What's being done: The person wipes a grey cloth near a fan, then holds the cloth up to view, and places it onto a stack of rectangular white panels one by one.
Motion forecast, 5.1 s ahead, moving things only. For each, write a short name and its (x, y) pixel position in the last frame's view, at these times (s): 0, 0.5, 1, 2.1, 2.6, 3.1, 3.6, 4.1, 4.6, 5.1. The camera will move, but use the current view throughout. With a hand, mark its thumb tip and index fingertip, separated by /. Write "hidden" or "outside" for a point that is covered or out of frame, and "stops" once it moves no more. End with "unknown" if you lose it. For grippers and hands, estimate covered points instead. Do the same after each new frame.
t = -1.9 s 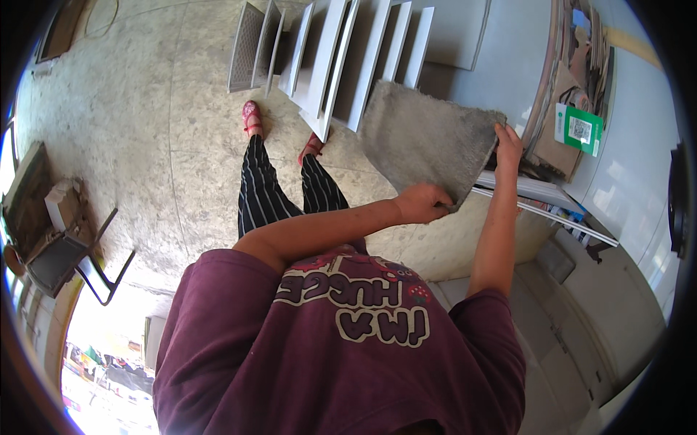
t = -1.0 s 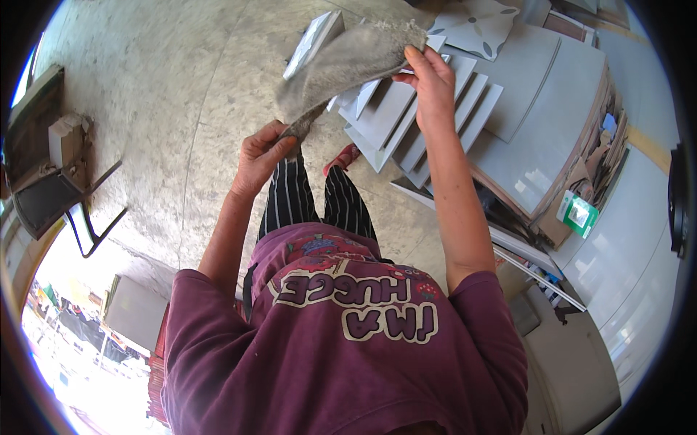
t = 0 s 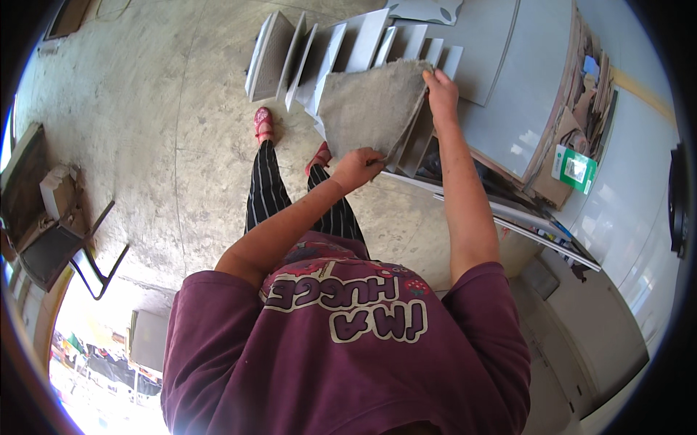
grey cloth: (372, 109) (433, 91) (405, 169) (288, 216) (206, 211) (176, 179) (173, 109) (133, 57) (131, 24) outside
left hand: (381, 166)/(381, 160) (434, 155)/(434, 149) (365, 215)/(366, 208) (237, 224)/(237, 217) (173, 228)/(175, 219) (150, 193)/(153, 186) (130, 141)/(133, 132) (96, 81)/(101, 73) (92, 56)/(97, 52) (120, 9)/(127, 4)
right hand: (425, 71)/(423, 69) (507, 108)/(506, 107) (444, 190)/(439, 191) (326, 217)/(322, 210) (237, 221)/(238, 216) (208, 169)/(210, 166) (202, 104)/(202, 103) (155, 49)/(160, 49) (153, 21)/(159, 21) outside

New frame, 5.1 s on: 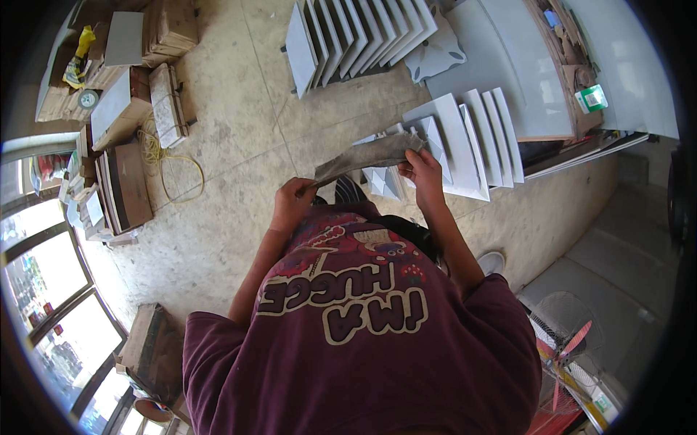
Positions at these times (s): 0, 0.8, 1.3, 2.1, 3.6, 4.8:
grey cloth: (368, 156) (326, 102) (341, 66) (321, 25) (405, 22) outside
left hand: (312, 189)/(312, 183) (278, 129)/(278, 125) (286, 93)/(285, 91) (293, 71)/(291, 71) (434, 38)/(433, 39) outside
right hand: (410, 151)/(405, 150) (375, 98)/(373, 99) (381, 57)/(379, 59) (344, 4)/(345, 9) (450, 12)/(451, 14) outside

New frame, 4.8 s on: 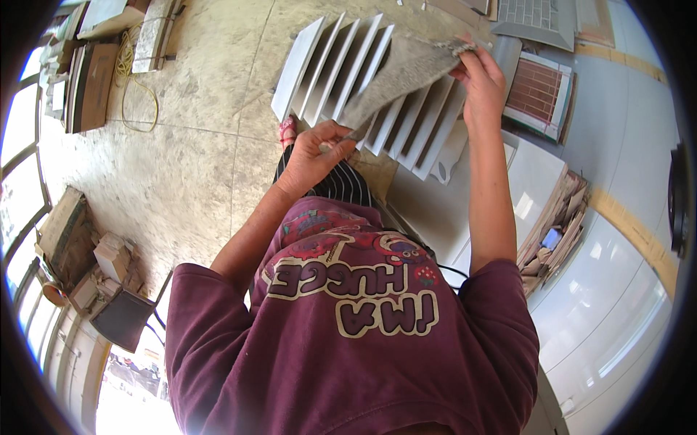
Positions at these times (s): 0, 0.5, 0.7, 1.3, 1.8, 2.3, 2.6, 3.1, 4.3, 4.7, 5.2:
grey cloth: (401, 74) (345, 31) (355, 43) (429, 76) (478, 122) (498, 98) (426, 78) (332, 60) (386, 87) (478, 150) (367, 138)
left hand: (351, 145)/(353, 140) (331, 77)/(327, 72) (349, 88)/(346, 84) (436, 120)/(435, 116) (483, 165)/(482, 161) (454, 112)/(456, 112) (380, 78)/(381, 79) (286, 73)/(288, 74) (359, 155)/(365, 149) (420, 185)/(426, 183) (319, 143)/(322, 142)
right hand: (466, 49)/(458, 38) (401, 20)/(400, 19) (419, 42)/(421, 43) (497, 107)/(501, 109) (541, 165)/(540, 164) (538, 94)/(540, 94) (462, 35)/(462, 33) (341, 5)/(345, 3) (459, 78)/(455, 66) (515, 132)/(515, 123) (390, 101)/(386, 96)

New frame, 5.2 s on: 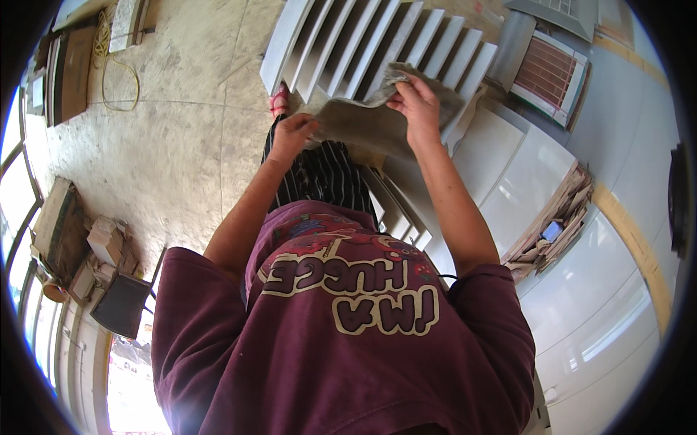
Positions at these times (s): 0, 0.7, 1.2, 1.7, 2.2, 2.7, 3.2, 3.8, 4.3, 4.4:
grey cloth: (370, 120) (311, 116) (308, 113) (315, 99) (275, 94) (259, 98) (242, 100) (239, 116) (249, 51) (259, 39)
left hand: (314, 122)/(317, 120) (302, 160)/(307, 158) (323, 178)/(328, 175) (321, 149)/(325, 148) (270, 119)/(278, 114) (258, 123)/(267, 120) (244, 119)/(251, 117) (236, 128)/(240, 127) (251, 103)/(251, 102) (266, 92)/(265, 91)
right hand: (400, 81)/(395, 73) (312, 56)/(306, 54) (344, 67)/(337, 63) (354, 64)/(349, 60) (287, 125)/(281, 109) (278, 133)/(269, 117) (260, 124)/(252, 110) (253, 113)/(248, 106) (290, 5)/(293, 3) outside

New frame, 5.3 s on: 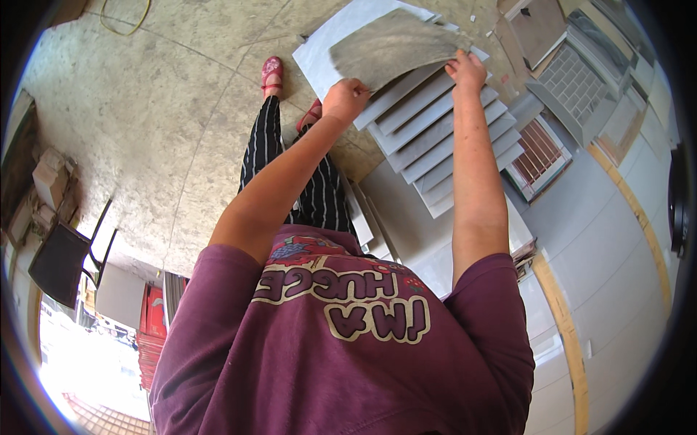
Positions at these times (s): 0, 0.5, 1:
grey cloth: (390, 48) (357, 69) (391, 47)
left hand: (366, 94)/(361, 91) (324, 121)/(319, 119) (366, 88)/(362, 86)
right hand: (457, 50)/(455, 50) (405, 83)/(404, 85) (462, 54)/(462, 55)

